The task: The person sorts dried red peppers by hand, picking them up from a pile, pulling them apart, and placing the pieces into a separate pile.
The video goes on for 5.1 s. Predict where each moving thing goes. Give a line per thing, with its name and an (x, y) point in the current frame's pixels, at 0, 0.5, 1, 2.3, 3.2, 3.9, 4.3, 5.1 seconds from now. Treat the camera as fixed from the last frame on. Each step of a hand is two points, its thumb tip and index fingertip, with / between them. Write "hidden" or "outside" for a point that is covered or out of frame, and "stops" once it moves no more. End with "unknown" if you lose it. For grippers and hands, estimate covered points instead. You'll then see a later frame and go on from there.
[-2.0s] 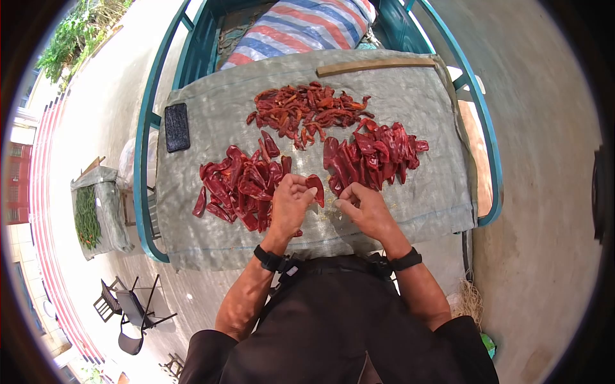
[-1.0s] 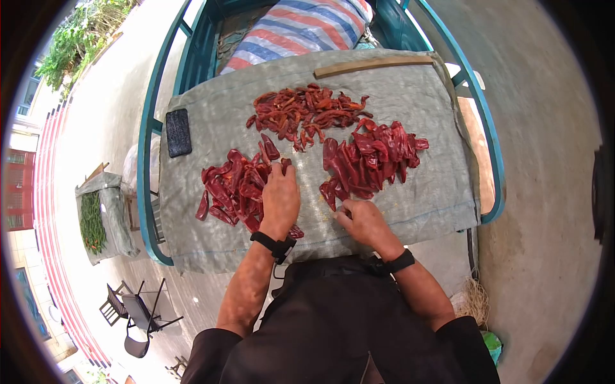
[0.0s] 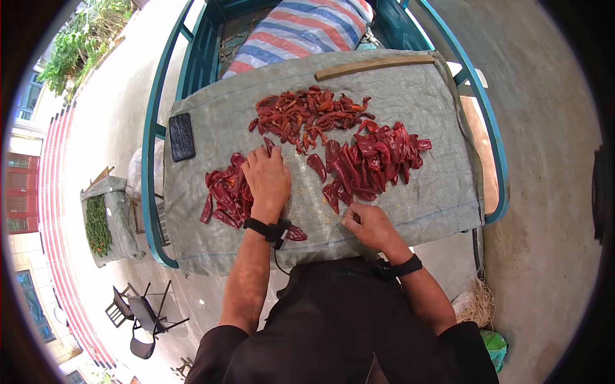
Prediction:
dried red pepper: (268, 146) (275, 154) (282, 162) (296, 190) (340, 181) (349, 164) hidden hidden
dried red pepper: (295, 233) (295, 233) (295, 233) (295, 233) (295, 233) (295, 233) (295, 233) (307, 226)
left hand: (282, 163)/(278, 149) (288, 162)/(283, 153) (293, 161)/(286, 153) (295, 197)/(292, 185) (306, 201)/(309, 197) (300, 216)/(299, 210) (266, 205)/(262, 191) (280, 223)/(276, 215)
right hand: (345, 221)/(353, 221) (347, 222)/(354, 221) (347, 218)/(354, 218) (333, 175)/(343, 173) (343, 171)/(348, 168) (343, 164)/(346, 159) (329, 193)/(333, 187) (317, 232)/(318, 226)

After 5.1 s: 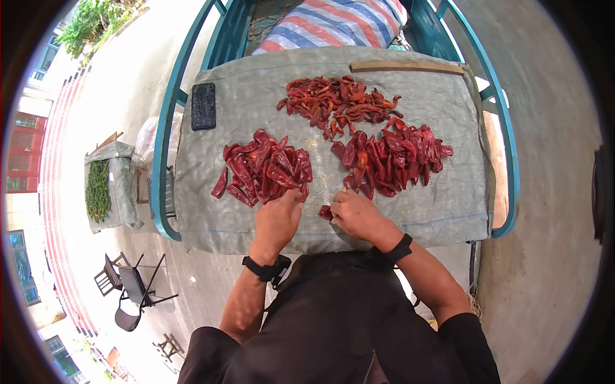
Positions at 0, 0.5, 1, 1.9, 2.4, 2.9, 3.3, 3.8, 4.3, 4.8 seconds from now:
dried red pepper: (327, 212) (340, 217) (347, 220) (381, 215) hidden hidden hidden hidden hidden hidden
bunch of dried red peppers: hidden hidden (340, 174) (360, 171) (358, 194) (357, 200) (363, 203) (353, 190) (360, 182) (358, 180)
left hand: (300, 206)/(296, 197) (309, 202)/(298, 196) (339, 180)/(333, 181) (354, 191)/(352, 187) (352, 209)/(348, 203) (342, 206)/(337, 200) (344, 212)/(338, 204) (346, 210)/(340, 204) (283, 192)/(284, 176) (283, 188)/(276, 175)
right hand: (335, 221)/(336, 215) (341, 224)/(344, 216) (345, 227)/(350, 222) (363, 197)/(371, 183) (362, 196)/(366, 192) (367, 201)/(371, 192) (366, 207)/(366, 186) (358, 202)/(363, 198) (367, 187)/(374, 187) (363, 185)/(369, 186)

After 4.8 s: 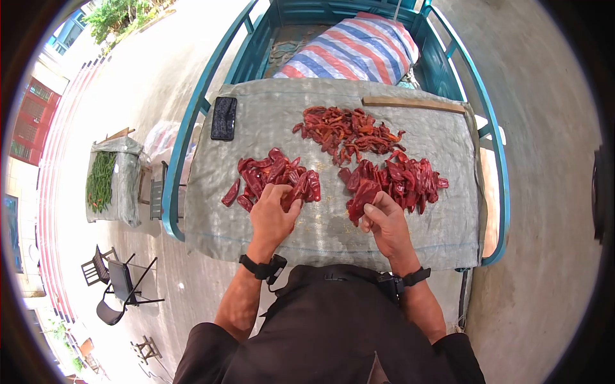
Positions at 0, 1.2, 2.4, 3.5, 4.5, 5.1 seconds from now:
left hand: (294, 202)/(289, 189) (351, 209)/(341, 208) (343, 224)/(339, 217) (356, 210)/(352, 206) (285, 185)/(272, 174) (286, 178)/(276, 170)
right hand: (367, 204)/(372, 206) (356, 218)/(353, 206) (350, 221)/(348, 217) (370, 206)/(371, 210) (374, 208)/(380, 204) (366, 218)/(370, 214)

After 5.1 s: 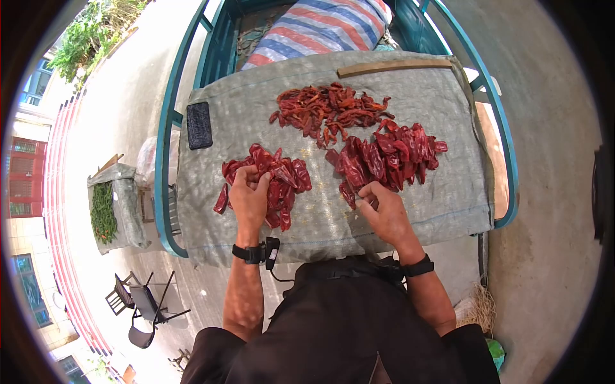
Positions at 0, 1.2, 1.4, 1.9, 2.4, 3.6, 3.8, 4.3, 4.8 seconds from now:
dried red pepper: (348, 195) (340, 213) (340, 214) (368, 187) (372, 180) hidden hidden hidden hidden
dried red pepper: (253, 182) (323, 182) (336, 182) (336, 179) (338, 174) (346, 169) (346, 169) hidden hidden
left hand: (269, 176)/(257, 169) (331, 191)/(331, 189) (335, 194)/(336, 192) (338, 188)/(337, 188) (340, 185)/(336, 184) (310, 201)/(306, 189) (315, 203)/(312, 192) (311, 206)/(308, 195) (292, 201)/(287, 189)
right hand: (360, 202)/(364, 197) (339, 209)/(343, 200) (340, 211)/(342, 203) (368, 184)/(375, 178) (371, 173)/(376, 167) (342, 204)/(342, 188) (339, 208)/(336, 185) (352, 179)/(350, 156) (348, 181)/(347, 158)

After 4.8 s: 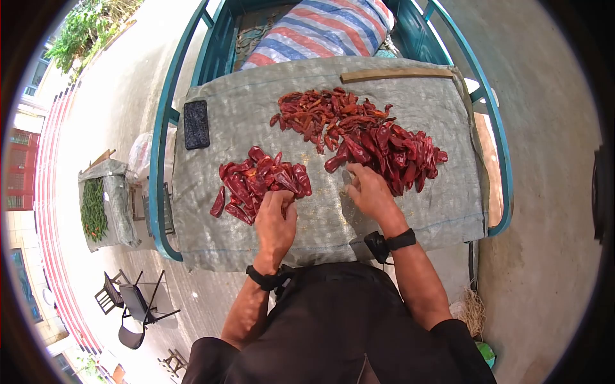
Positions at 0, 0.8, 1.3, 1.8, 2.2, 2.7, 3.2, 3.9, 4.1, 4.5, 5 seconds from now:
dried red pepper: (302, 180) (301, 183) (309, 192) (326, 200) (327, 202) (329, 202) (337, 211) (370, 186) stops
orange-red dried pepper: hidden (296, 171) (301, 173) (301, 173) (309, 172) (315, 188) (327, 198) (356, 182) stops
dried red pepper: hidden hidden hidden hidden hidden hidden (296, 191) (303, 195) (306, 195) (317, 203) (328, 203)
left hand: (294, 207)/(290, 195) (278, 209)/(269, 188) (295, 201)/(295, 182) (306, 202)/(309, 187) (307, 196)/(309, 183) (315, 203)/(310, 198) (321, 213)/(313, 208) (305, 208)/(297, 194) (311, 208)/(303, 192) (315, 209)/(307, 197) (323, 212)/(318, 198)
right hand: (350, 188)/(349, 166) (298, 189)/(308, 168) (310, 198)/(312, 179) (327, 202)/(332, 193) (328, 203)/(333, 196) (328, 197)/(330, 195) (335, 206)/(337, 199) (338, 213)/(340, 204) (333, 217)/(335, 207) (328, 214)/(332, 204) (325, 208)/(325, 206)

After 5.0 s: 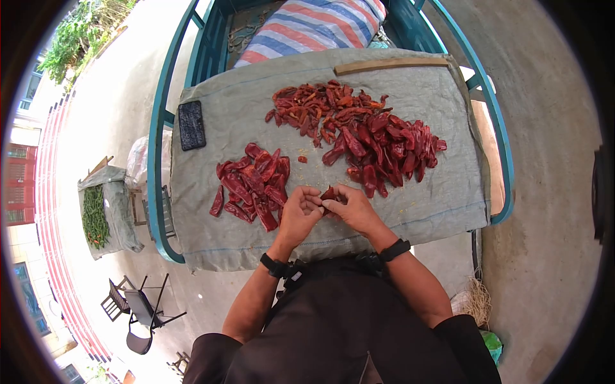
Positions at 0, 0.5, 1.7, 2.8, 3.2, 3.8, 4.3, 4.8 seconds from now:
dried red pepper: (328, 197) (330, 198) (347, 170) hidden hidden hidden hidden hidden
dried red pepper: (283, 168) (283, 168) hidden (311, 182) (338, 175) (346, 166) stops
small dried red pepper: hidden hidden hidden hidden hidden (326, 193) (340, 191) (376, 180)
left hand: (323, 206)/(317, 193) (327, 202)/(326, 202) (314, 183)/(312, 170) (311, 193)/(303, 172) (317, 200)/(309, 177) (318, 190)/(309, 171) (324, 190)/(316, 174) (300, 204)/(301, 189)
right hand: (325, 202)/(325, 200) (338, 197)/(342, 190) (357, 189)/(361, 181) (313, 200)/(322, 191) (340, 191)/(350, 185) (332, 206)/(342, 193) (341, 199)/(344, 189) (369, 179)/(373, 168)

